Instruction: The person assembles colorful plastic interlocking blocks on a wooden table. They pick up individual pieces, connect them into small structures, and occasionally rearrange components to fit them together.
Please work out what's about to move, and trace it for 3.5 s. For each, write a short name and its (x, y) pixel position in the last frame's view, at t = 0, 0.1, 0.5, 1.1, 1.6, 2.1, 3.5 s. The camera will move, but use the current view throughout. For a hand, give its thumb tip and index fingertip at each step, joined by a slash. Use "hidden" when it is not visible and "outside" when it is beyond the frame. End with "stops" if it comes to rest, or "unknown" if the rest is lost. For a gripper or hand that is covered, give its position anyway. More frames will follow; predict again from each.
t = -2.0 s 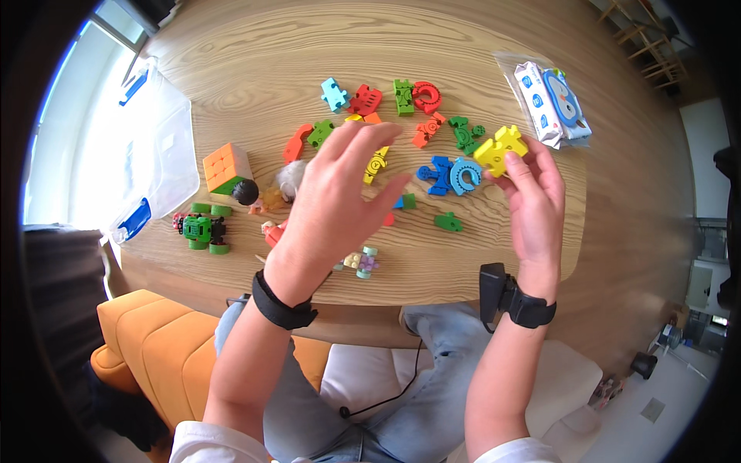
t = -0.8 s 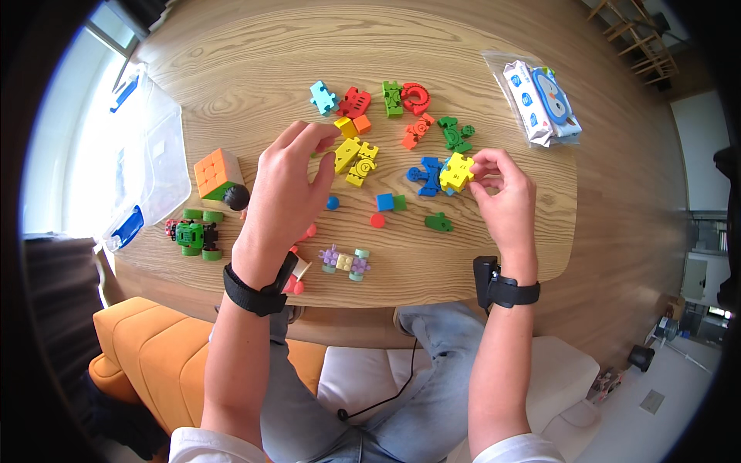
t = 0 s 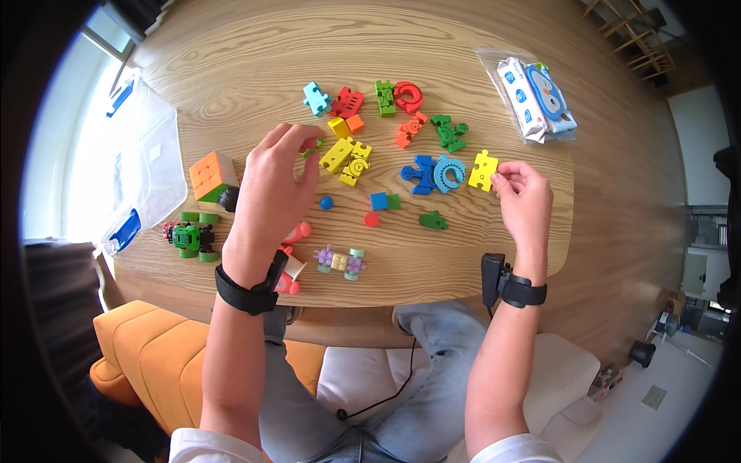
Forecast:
wide yellow puzzle block: (483, 170) (482, 175) (477, 183) (475, 183) stops
red slotted puzzle block: (346, 103) (346, 103) (346, 103) (346, 103) (346, 103) (345, 97) (485, 219)
left hand: (311, 157)/(315, 134) (306, 156)/(308, 135) (291, 161)/(293, 143) (284, 159)/(288, 145) (310, 149)/(306, 123) (343, 105)/(327, 88) (328, 152)/(328, 126)
right hand: (494, 175)/(498, 169) (494, 179)/(497, 174) (489, 185)/(490, 180) (489, 184)/(490, 181) (494, 175)/(495, 174) (510, 183)/(510, 182) (495, 208)/(489, 200)

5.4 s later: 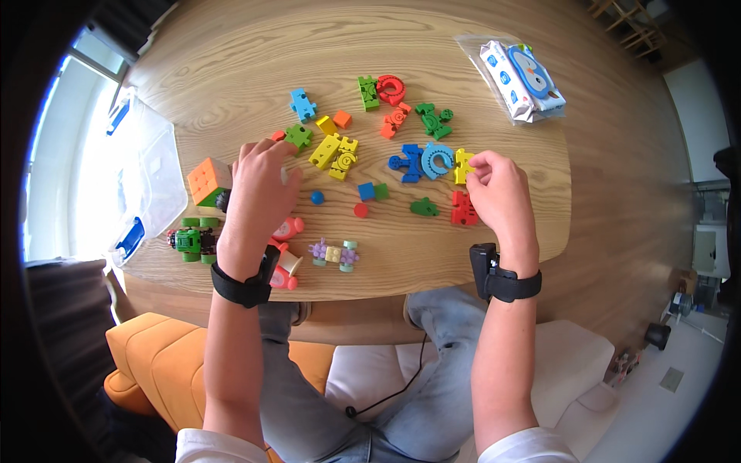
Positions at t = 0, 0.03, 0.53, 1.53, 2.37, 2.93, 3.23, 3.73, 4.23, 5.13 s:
long orange puzzle block: (277, 137) (277, 137) (277, 137) (275, 143) (368, 133) (469, 142) (510, 165) (494, 177) (495, 177) (488, 172)
small red cylinder: (361, 210) (361, 210) (361, 210) (361, 210) (361, 210) (361, 210) (361, 210) (361, 210) (361, 210) (345, 205)
left hand: (294, 171)/(288, 148) (295, 173)/(289, 149) (316, 192)/(305, 164) (253, 189)/(281, 157) (344, 184)/(378, 156) (392, 201)/(423, 167) (365, 195)/(364, 160) (364, 205)/(360, 175) (356, 200)/(352, 178) (345, 206)/(332, 179)
right hand: (473, 175)/(474, 165) (471, 173)/(473, 162) (437, 155)/(437, 147) (435, 154)/(435, 145) (396, 157)/(398, 155) (483, 136)/(471, 134) (517, 152)/(510, 147) (495, 173)/(496, 170) (498, 173)/(500, 171) (492, 151)/(493, 147)

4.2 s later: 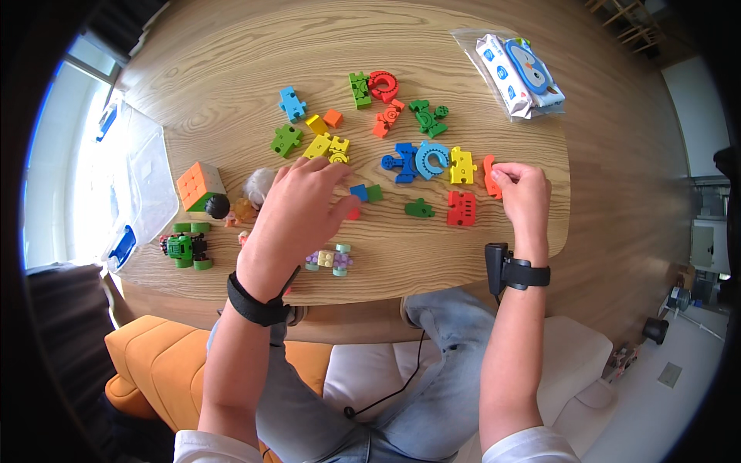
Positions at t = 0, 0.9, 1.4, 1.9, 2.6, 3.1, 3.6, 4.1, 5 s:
wide yellow puzzle block: (462, 166) (462, 166) (462, 166) (462, 166) (462, 166) (462, 166) (466, 163) (466, 151) (438, 149)
yellow puzzle block with circle pattern: (338, 152) (338, 152) (338, 152) (338, 152) (338, 152) (338, 152) (338, 152) (338, 152) (355, 157)
small red cylinder: (353, 213) (337, 207) (302, 189) (304, 189) hidden hidden (305, 187) stops
small blue cube: (359, 192) (359, 192) (359, 192) (359, 192) (358, 192) (354, 204) (372, 222) stops
left hand: (348, 202)/(343, 179) (337, 208)/(324, 181) (304, 191)/(293, 162) (304, 189)/(296, 156) (355, 205)/(348, 189) (351, 219)/(343, 201) (365, 235)/(360, 221) (364, 238)/(356, 224) (334, 206)/(348, 175)
right hand: (495, 171)/(496, 168) (489, 149)/(490, 145) (483, 148)/(485, 145) (475, 149)/(475, 145) (487, 152)/(488, 145) (474, 178)/(471, 145) (469, 180)/(467, 141) (467, 172)/(474, 133) (438, 170)/(449, 125)

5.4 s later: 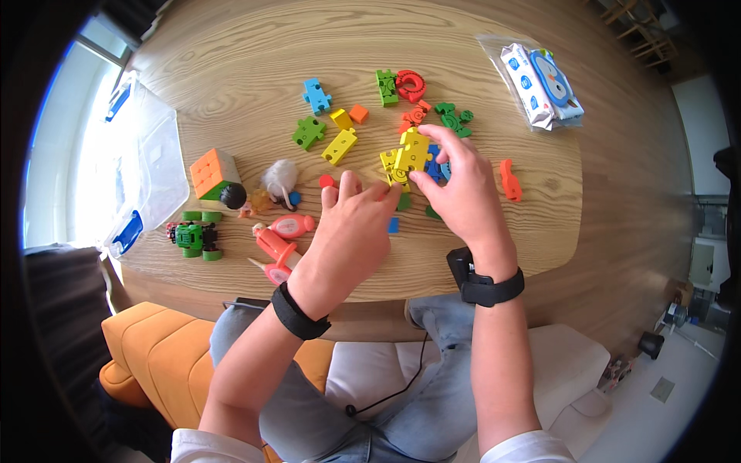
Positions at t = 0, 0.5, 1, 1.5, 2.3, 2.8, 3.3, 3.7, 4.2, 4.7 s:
wide yellow puzzle block: (412, 152) (382, 163) (382, 175) (378, 175) (384, 177) (374, 176) stops
left hand: (368, 223)/(394, 190) (368, 216)/(380, 204) (372, 200)/(371, 157) (367, 196)/(375, 162) (368, 201)/(379, 163) (356, 203)/(364, 162) (351, 199)/(361, 157) (351, 198)/(360, 155) (335, 179)/(333, 138) (307, 154)/(309, 133)
right hand: (416, 175)/(424, 131) (395, 182)/(386, 139) (394, 191)/(384, 149) (407, 188)/(396, 153) (409, 190)/(399, 158) (457, 168)/(459, 142) (422, 177)/(418, 165) unknown

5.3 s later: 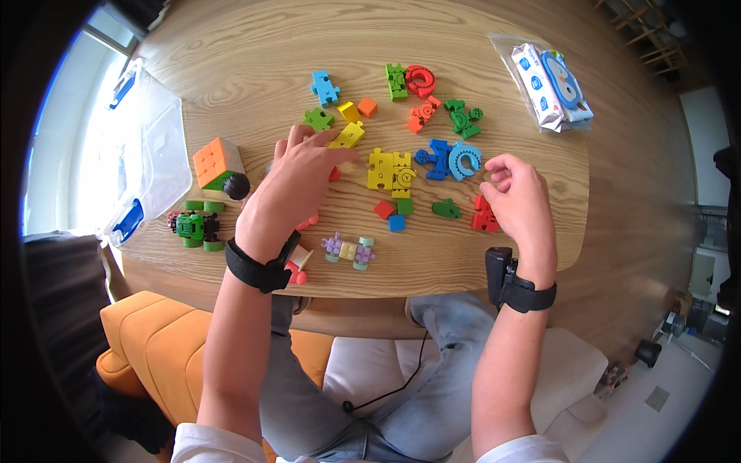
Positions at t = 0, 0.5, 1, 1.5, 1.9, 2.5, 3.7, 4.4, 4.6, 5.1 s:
narrow yellow puzzle block: (348, 137) (369, 109) (417, 143) (444, 151) (488, 149) (509, 163) (490, 191) (480, 188) (476, 187) (461, 186)
small dark green puzzle block: (446, 208) (446, 208) (446, 208) (446, 208) (446, 208) (446, 208) (446, 208) (443, 206) (447, 207) (399, 164)
small red cylinder: (335, 174) (335, 174) (335, 174) (335, 174) (315, 160) (307, 160) stops
left hand: (311, 174)/(350, 155) (310, 171)/(370, 120) (364, 184)/(405, 141) (333, 187)/(339, 161) (315, 167)/(318, 152) (307, 164)/(309, 139) (427, 229)/(445, 214) (425, 226)/(448, 205) (425, 222)/(445, 205) (388, 178)/(400, 149)
right hand: (484, 186)/(491, 170) (455, 164)/(460, 139) (401, 169)/(422, 112) (440, 174)/(451, 123) (479, 167)/(497, 126) (502, 185)/(514, 140) (485, 214)/(492, 167) (478, 212)/(482, 169) (476, 213)/(480, 166) (457, 211)/(459, 161)

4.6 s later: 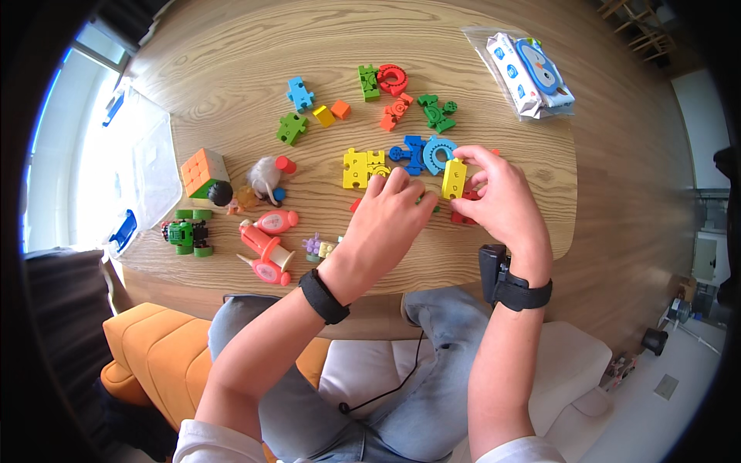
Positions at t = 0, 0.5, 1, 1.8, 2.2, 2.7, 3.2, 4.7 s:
narrow yellow puzzle block: (454, 179) (437, 180) (401, 178) (419, 164) (424, 159) (423, 160) (411, 170) (354, 176)
small dark green puzzle block: (426, 203) (372, 162) (327, 155) (329, 168) (329, 168) (328, 168) (336, 166) (334, 166)
left hand: (405, 219)/(424, 200) (364, 177)/(374, 147) (317, 169)/(327, 144) (318, 183)/(321, 158) (319, 182)/(321, 158) (320, 181)/(321, 157) (346, 171)/(347, 150) (342, 182)/(347, 152)
right hand: (456, 206)/(458, 159) (437, 205)/(435, 156) (402, 203)/(401, 154) (417, 186)/(420, 138) (405, 174)/(440, 146) (411, 171)/(441, 142) (425, 175)/(421, 152) (494, 179)/(496, 159)

